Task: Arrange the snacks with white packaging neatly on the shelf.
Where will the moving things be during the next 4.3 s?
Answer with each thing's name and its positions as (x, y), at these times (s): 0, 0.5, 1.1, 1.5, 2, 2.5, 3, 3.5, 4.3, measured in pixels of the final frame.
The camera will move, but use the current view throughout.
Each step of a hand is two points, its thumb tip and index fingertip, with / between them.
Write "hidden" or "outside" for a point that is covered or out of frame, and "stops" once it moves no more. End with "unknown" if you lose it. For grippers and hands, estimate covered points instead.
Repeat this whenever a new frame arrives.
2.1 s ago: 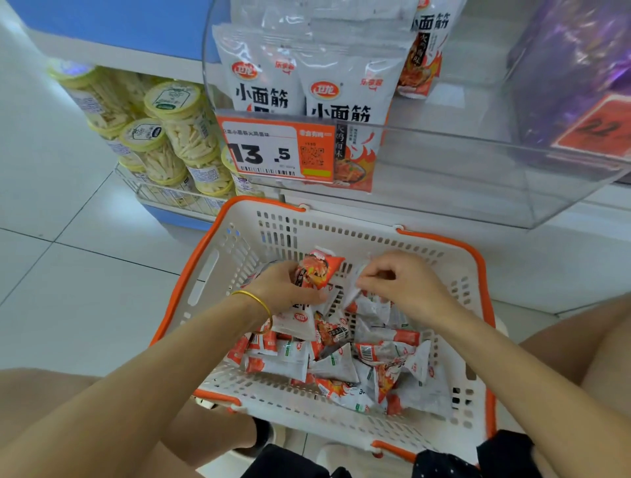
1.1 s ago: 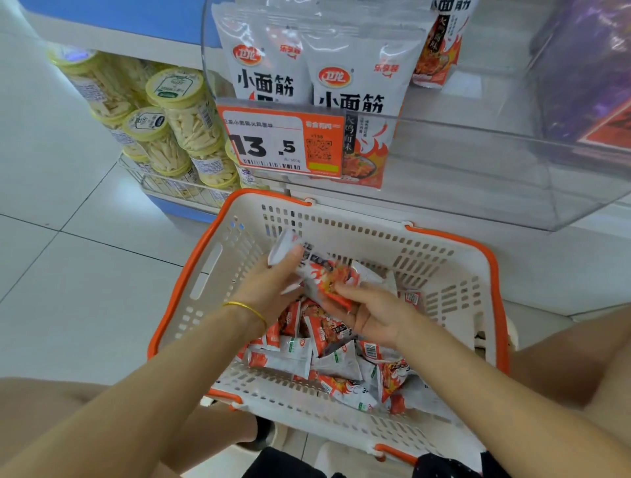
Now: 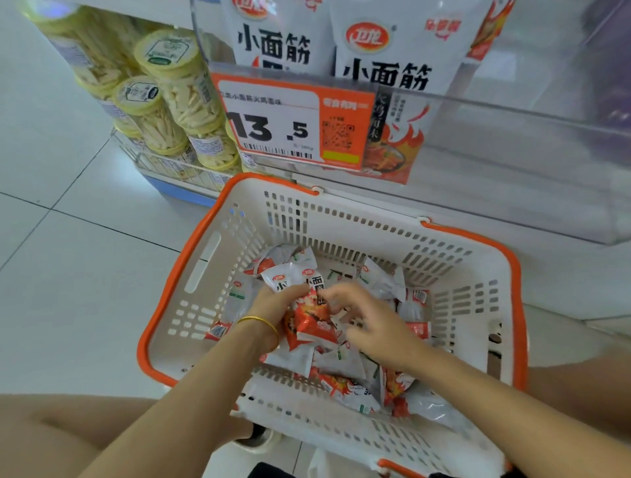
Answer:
white and orange snack packet: (283, 286) (287, 279) (330, 268) (417, 248) outside hidden hidden hidden hidden
white and orange snack packet: (312, 304) (316, 301) (354, 290) hidden hidden hidden hidden hidden hidden
white and orange snack packet: (380, 281) (371, 296) (405, 351) (489, 379) outside outside (488, 18) stops
left hand: (310, 287)/(309, 284) (313, 284)/(300, 272) (364, 285)/(347, 250) (559, 386)/(461, 212) unknown
right hand: (343, 323)/(317, 295) (379, 287)/(368, 269) (421, 322)/(416, 306) (516, 287)/(529, 238) outside outside (475, 54)/outside outside (413, 279)/(398, 264)

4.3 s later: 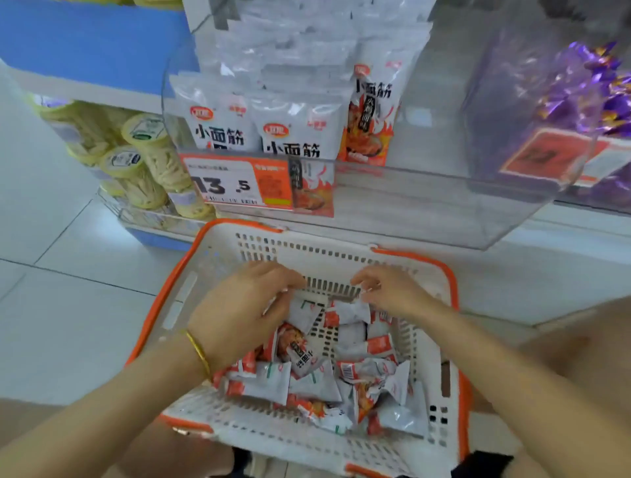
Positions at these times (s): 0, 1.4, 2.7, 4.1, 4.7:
white and orange snack packet: (347, 312) (351, 304) (313, 316) (300, 294) (312, 274)
white and orange snack packet: hidden hidden (365, 334) (319, 302) (320, 281)
white and orange snack packet: hidden hidden hidden (364, 335) (355, 297)
left hand: (294, 288)/(306, 285) (358, 350)/(342, 273) (309, 274)/(311, 286) (326, 309)/(310, 278) (329, 253)/(337, 247)
right hand: (362, 296)/(350, 284) (365, 276)/(365, 296) (369, 315)/(359, 277) (395, 335)/(366, 325) (364, 248)/(357, 252)

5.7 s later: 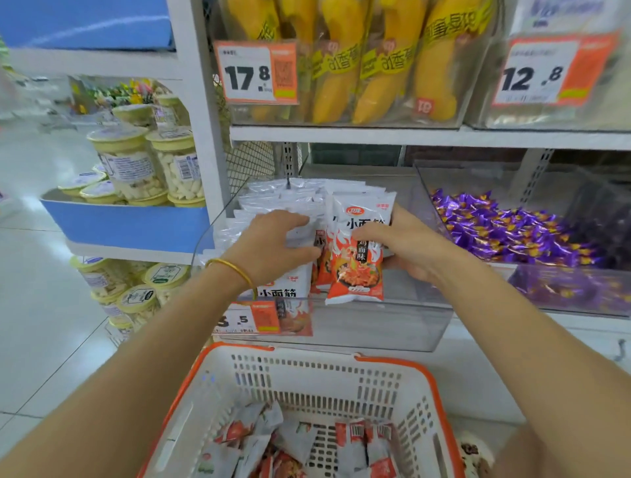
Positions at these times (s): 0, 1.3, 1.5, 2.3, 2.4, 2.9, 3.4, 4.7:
white and orange snack packet: (359, 246) (333, 287) stops
bunch of white and orange snack packets: (379, 445) (379, 445) (379, 445) (354, 442) (340, 421) (304, 429) (323, 440) (400, 246)
left hand: (319, 249)/(306, 215) (282, 305)/(298, 292) (295, 407)/(309, 395) (303, 443)/(305, 440) (317, 435)/(317, 453) (298, 395)/(299, 391) (331, 424)/(307, 399) (326, 231)/(326, 212)
right hand: (348, 234)/(346, 214) (363, 282)/(376, 241) (357, 409)/(348, 393) (363, 447)/(371, 412) (346, 431)/(364, 383) (331, 457)/(309, 418) (329, 409)/(330, 407) (410, 226)/(398, 198)

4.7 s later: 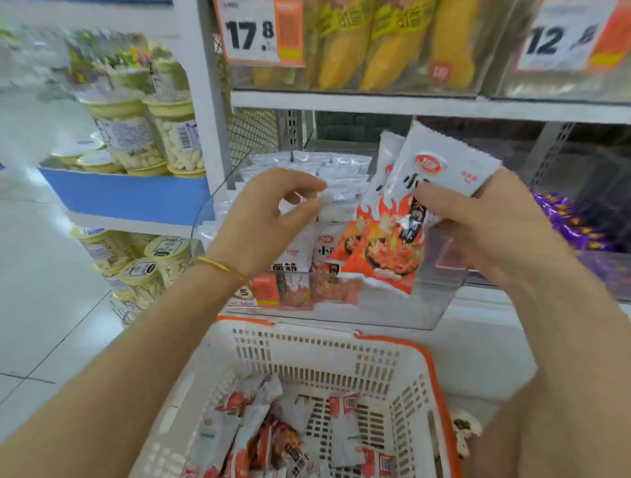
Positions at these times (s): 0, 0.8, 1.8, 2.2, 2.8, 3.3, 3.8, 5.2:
bunch of white and orange snack packets: (409, 212) (357, 221) (354, 271) (349, 262) (332, 274) stops
left hand: (330, 202)/(330, 182) (323, 209)/(323, 210) (328, 221)/(335, 210) (318, 226)/(318, 229) (324, 206)/(329, 220) (286, 243)/(299, 231) (290, 235)/(296, 221) (320, 410)/(311, 391)
right hand: (419, 197)/(408, 167) (351, 216)/(369, 178) (357, 255)/(381, 257) (351, 248)/(370, 245) (331, 268)/(329, 258) (342, 256)/(349, 233) (366, 253)/(392, 231) outside

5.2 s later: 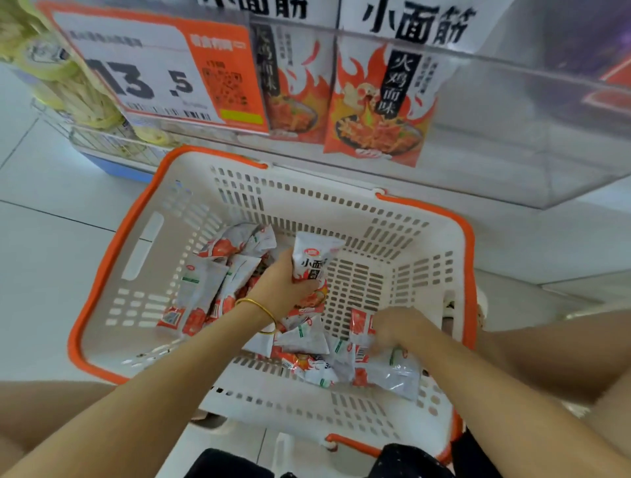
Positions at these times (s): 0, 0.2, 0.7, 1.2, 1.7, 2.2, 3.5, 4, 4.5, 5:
white and orange snack packet: (312, 271) (312, 275) (325, 269) (263, 274) (272, 268) (287, 261) hidden hidden hidden hidden
white and orange snack packet: (389, 373) (387, 365) (349, 286) (288, 283) (300, 288) (328, 276) outside outside outside outside
white and orange snack packet: hidden hidden (380, 373) (364, 349) (377, 257) (337, 318) outside outside outside outside
left hand: (320, 277)/(310, 254) (319, 267)/(311, 257) (358, 320)/(344, 256) (309, 293)/(295, 275) (323, 291)/(301, 275) (353, 263)/(357, 248) outside outside outside unknown
right hand: (369, 349)/(384, 342) (383, 359)/(375, 330) (355, 266)/(340, 280) (369, 326)/(366, 306) (374, 255)/(385, 246) (373, 317)/(345, 306) outside outside outside outside

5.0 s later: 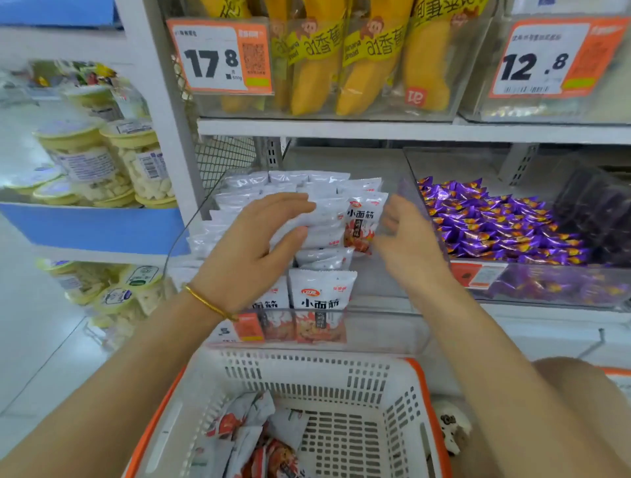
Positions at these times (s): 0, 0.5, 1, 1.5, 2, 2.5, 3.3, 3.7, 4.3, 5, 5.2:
white and orange snack packet: hidden (270, 431) (257, 436) (221, 449) (237, 435) (232, 443) (263, 404) (278, 416) (308, 412) (395, 225) hidden
white and orange snack packet: hidden hidden hidden (258, 414) (284, 447) (249, 471) (287, 422) (289, 426) (318, 429) (411, 219) (396, 198)
white and orange snack packet: hidden hidden hidden hidden hidden outside (323, 445) (318, 441) (350, 458) (440, 237) (420, 219)
left hand: (308, 222)/(318, 199) (201, 416)/(214, 407) outside/(241, 437) (230, 451)/(224, 447) (233, 424)/(238, 437) (255, 452)/(251, 451) (290, 421)/(279, 403) (297, 412)/(301, 406) outside/(330, 399) (449, 224)/(416, 210) (350, 190)/(344, 180)
right hand: (379, 238)/(368, 202) (269, 444)/(266, 422) (255, 434)/(260, 431) (268, 422)/(264, 415) (282, 408)/(292, 410) (298, 463)/(298, 451) (332, 449)/(326, 430) (327, 404)/(324, 399) (353, 430)/(345, 379) (436, 196)/(462, 176) (411, 177)/(435, 162)

